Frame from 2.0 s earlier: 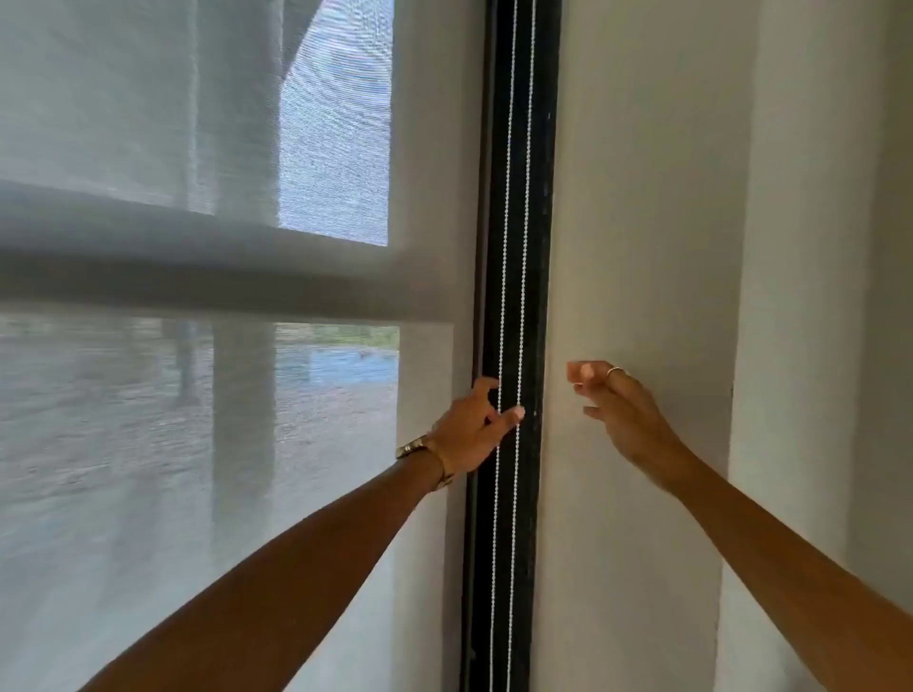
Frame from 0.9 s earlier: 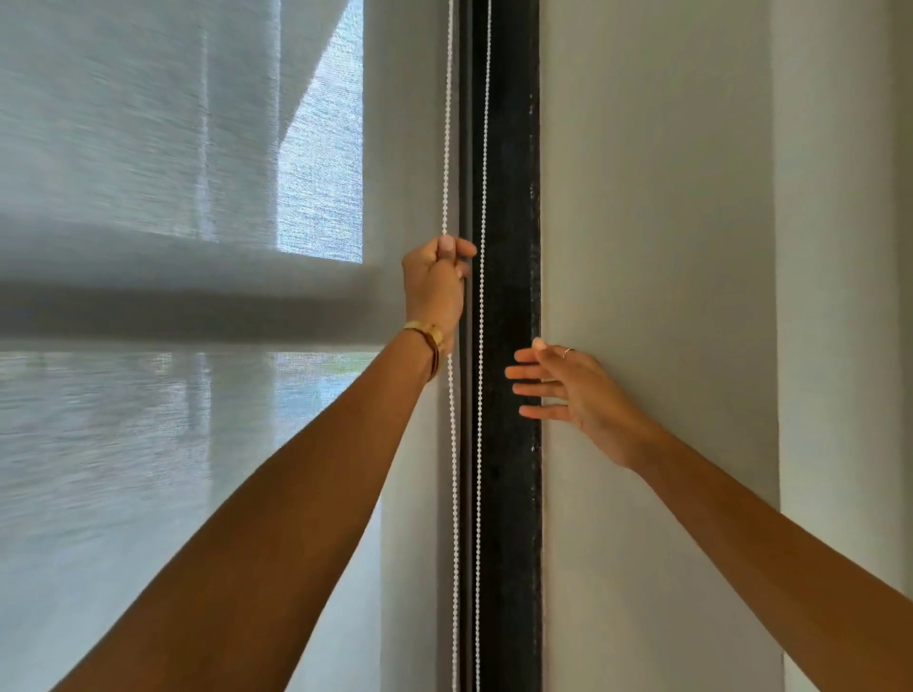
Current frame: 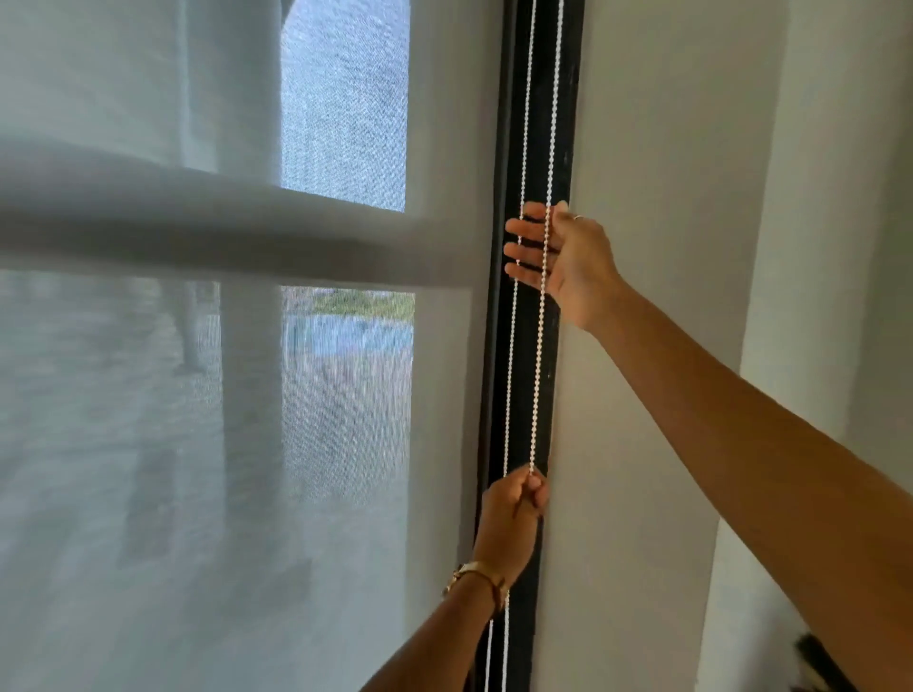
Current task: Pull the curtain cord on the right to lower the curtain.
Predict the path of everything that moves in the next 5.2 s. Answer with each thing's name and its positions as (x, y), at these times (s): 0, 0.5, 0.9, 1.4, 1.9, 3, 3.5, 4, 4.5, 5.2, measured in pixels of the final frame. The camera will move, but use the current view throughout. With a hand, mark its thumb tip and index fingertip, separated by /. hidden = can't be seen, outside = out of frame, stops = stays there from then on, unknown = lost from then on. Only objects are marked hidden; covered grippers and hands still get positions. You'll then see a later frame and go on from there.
white beaded blind cord: (536, 371) (528, 432) (513, 422) (514, 369) (510, 376) (500, 435) (498, 400) (505, 441) (515, 411) (510, 371)
grey mesh roller blind: (242, 335) (214, 385) (209, 371) (219, 332) (229, 337) (200, 369) (210, 342) (204, 325) (201, 316) (219, 274)
left hand: (526, 488)/(542, 509) (501, 575)/(522, 584) (486, 285)/(525, 303) (511, 207)/(536, 218) (507, 301)/(529, 327) (488, 573)/(504, 602) (455, 302)/(480, 315) (513, 188)/(553, 194) (520, 228)/(551, 244) (502, 437)/(524, 461)
right hand: (559, 209)/(521, 213) (536, 321)/(520, 317) (499, 513)/(485, 529) (503, 568)/(483, 587) (558, 394)/(523, 395) (509, 361)/(496, 356) (491, 453)/(482, 461) (494, 533)/(485, 549) (573, 368)/(500, 376) (531, 160)/(499, 151)

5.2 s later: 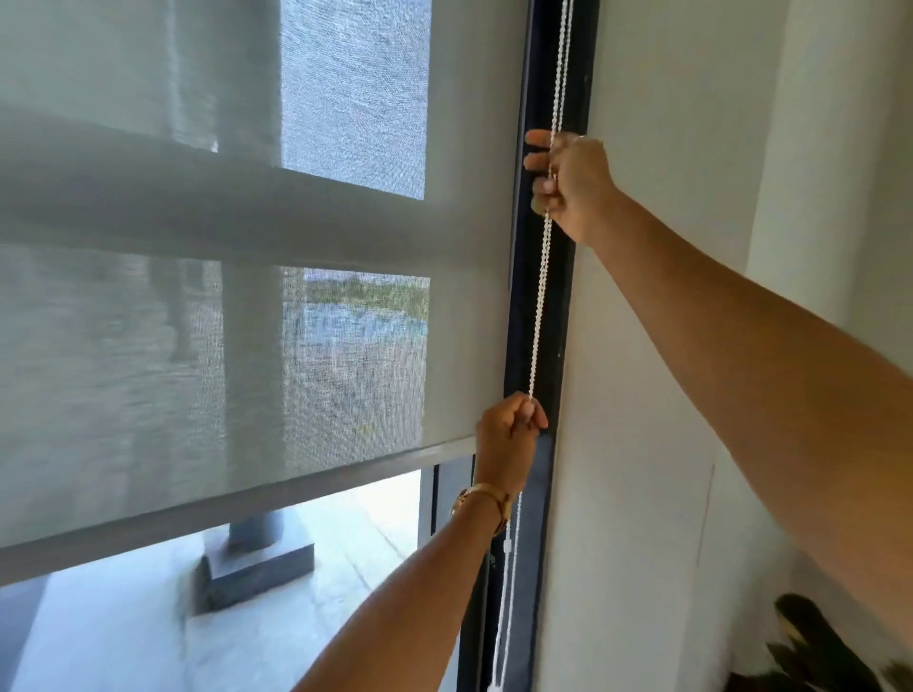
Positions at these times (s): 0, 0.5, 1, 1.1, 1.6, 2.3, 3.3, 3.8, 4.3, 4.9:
white beaded blind cord: (536, 342) (542, 329) (549, 326) (554, 326) (568, 335) (537, 315) (531, 326) (540, 322) (540, 333) (549, 320)
grey mesh roller blind: (257, 257) (239, 205) (232, 156) (245, 144) (239, 128) (236, 120) (212, 85) (217, 66) (241, 88) (322, 130)
left hand: (524, 403)/(544, 423) (493, 441)/(519, 469) (503, 203)/(539, 236) (526, 196)/(563, 228) (562, 233)/(597, 236) (525, 298)/(546, 287) (515, 394)/(534, 406) (524, 391)/(538, 416) (518, 383)/(537, 403) (527, 378)/(546, 392)
right hand: (556, 157)/(526, 148) (557, 281)/(545, 260) (537, 394)/(531, 385) (543, 409)/(535, 404) (554, 424)/(550, 432) (598, 363)/(568, 360) (549, 179)/(524, 176) (558, 196)/(534, 194) (570, 227)/(557, 223) (563, 251)/(552, 250)

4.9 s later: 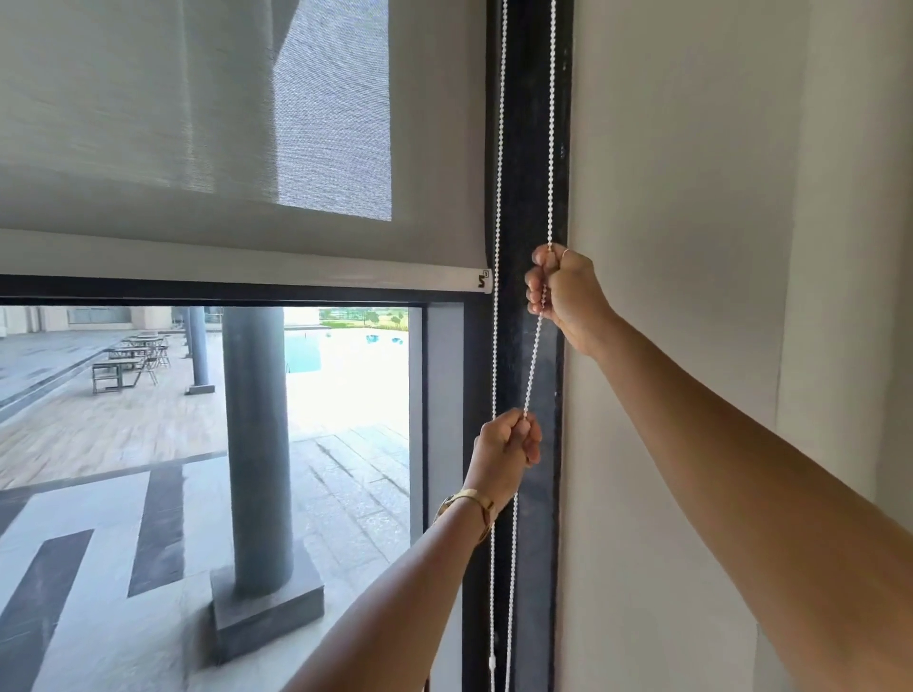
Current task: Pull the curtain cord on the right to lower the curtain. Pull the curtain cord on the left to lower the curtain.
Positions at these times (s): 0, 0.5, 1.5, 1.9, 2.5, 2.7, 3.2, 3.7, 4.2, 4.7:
white beaded blind cord: (535, 357) (514, 374) outside hidden hidden hidden hidden hidden hidden hidden
grey mesh roller blind: (245, 143) (280, 171) (280, 171) hidden hidden hidden hidden hidden hidden hidden
left hand: (516, 425)/(538, 444) (508, 436)/(522, 413) outside unknown
right hand: (550, 268)/(534, 269) (516, 337)/(503, 355) outside unknown

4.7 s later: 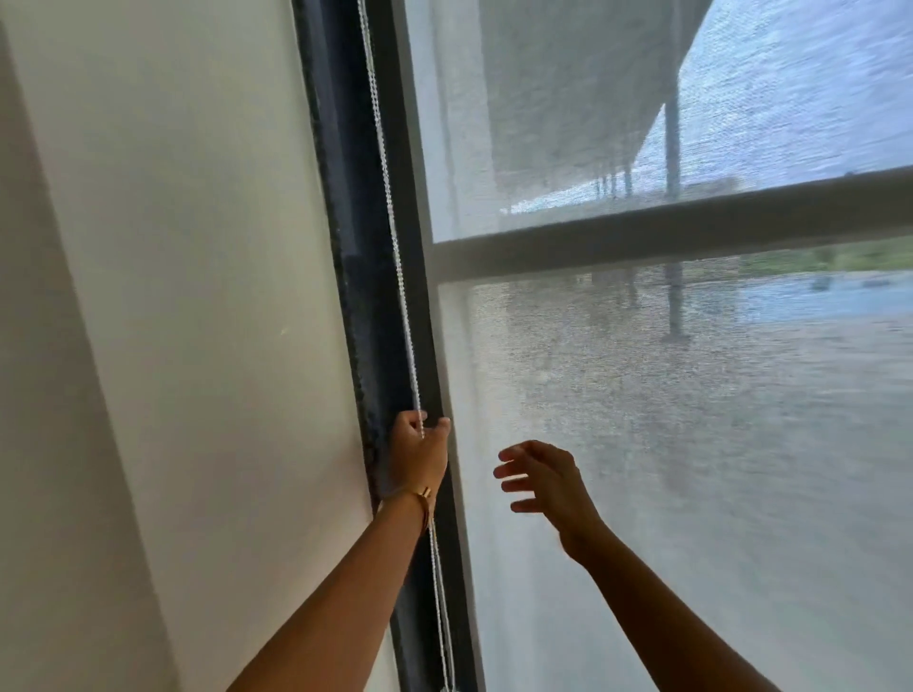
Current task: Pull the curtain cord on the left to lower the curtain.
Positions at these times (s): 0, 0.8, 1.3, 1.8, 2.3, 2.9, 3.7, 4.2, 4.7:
white beaded blind cord: (412, 364) (428, 322) (420, 343) (482, 313) (448, 367) (432, 342) (363, 338) (360, 345) (395, 319)
grey mesh roller blind: (678, 342) (678, 342) (714, 309) (714, 298) (698, 315) (712, 308) (707, 283) (675, 273) (673, 278)
left hand: (444, 418)/(429, 416) (378, 103)/(414, 102) (385, 156)/(399, 156) (481, 345)/(511, 366) (472, 530)/(493, 555) (344, 159)/(403, 182) (305, 69)/(334, 63) (325, 204)/(346, 201) (382, 337)/(403, 344)
right hand: (514, 448)/(497, 458) (496, 438)/(475, 447) (481, 178)/(446, 180) outside/(385, 8) (440, 258)/(411, 255) (429, 386)/(422, 415) (374, 494)/(368, 533) (403, 433)/(374, 440) (409, 146)/(376, 169)

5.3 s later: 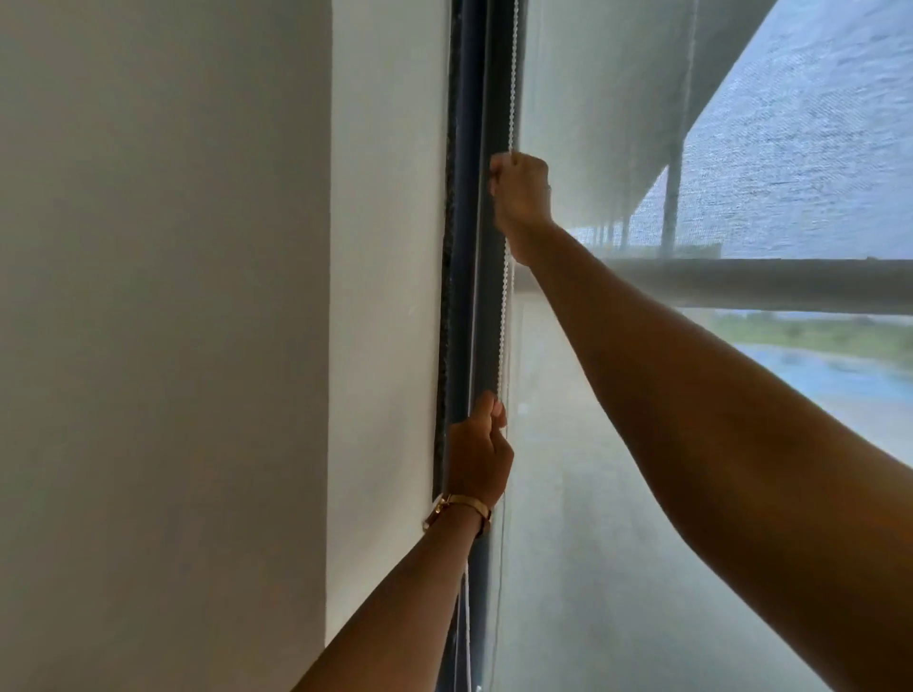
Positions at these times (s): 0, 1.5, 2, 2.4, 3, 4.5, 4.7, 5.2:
white beaded blind cord: (502, 342) (541, 325) (516, 334) (501, 375) (498, 364) (518, 379) (505, 377) (506, 380)
grey mesh roller blind: (710, 335) (727, 320) (723, 316) (722, 322) (701, 284) (696, 220) (689, 216) (702, 209)
left hand: (494, 409)/(505, 423) (533, 102)/(555, 131) (520, 155)/(555, 158) (492, 270)/(511, 265) (495, 389)/(508, 413) (488, 259)/(530, 285) (502, 181)/(538, 209) (503, 238)/(529, 233)
right hand: (506, 179)/(485, 178) (534, 405)/(527, 423) (506, 481)/(500, 498) (491, 531)/(474, 550) (531, 259)/(496, 271) (509, 417)/(506, 410) (498, 418)/(495, 411) (501, 454)/(499, 449)

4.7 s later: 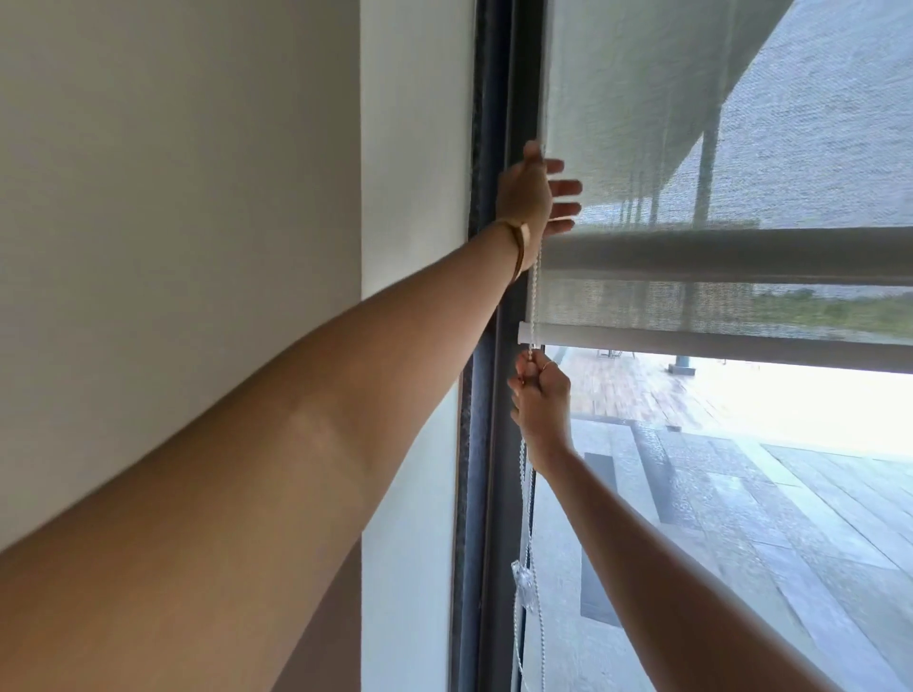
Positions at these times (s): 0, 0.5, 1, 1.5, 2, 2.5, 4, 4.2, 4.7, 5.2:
white beaded blind cord: (531, 350) (531, 352) (532, 341) (513, 343) (518, 353) (511, 350) (504, 374) (500, 377) (527, 324) (530, 291)
grey mesh roller blind: (728, 178) (742, 170) (760, 149) (771, 120) (778, 96) (776, 70) (669, 166) (695, 165) (785, 101) (803, 70)
left hand: (529, 148)/(566, 176) (529, 208)/(556, 202) (530, 214)/(553, 201) (509, 229)/(533, 226) (522, 265)/(539, 260) (510, 298)/(528, 291) (501, 292)/(517, 298) (505, 299)/(521, 299) (524, 299)/(542, 304) (524, 326)/(539, 330)
right hand: (523, 391)/(520, 384) (526, 426)/(524, 421) (524, 412)/(520, 426) (510, 431)/(505, 457) (518, 463)/(517, 479) (510, 486)/(513, 504) (501, 500)/(495, 503) (499, 466)/(505, 457) (557, 268)/(561, 249) (536, 211)/(509, 198)

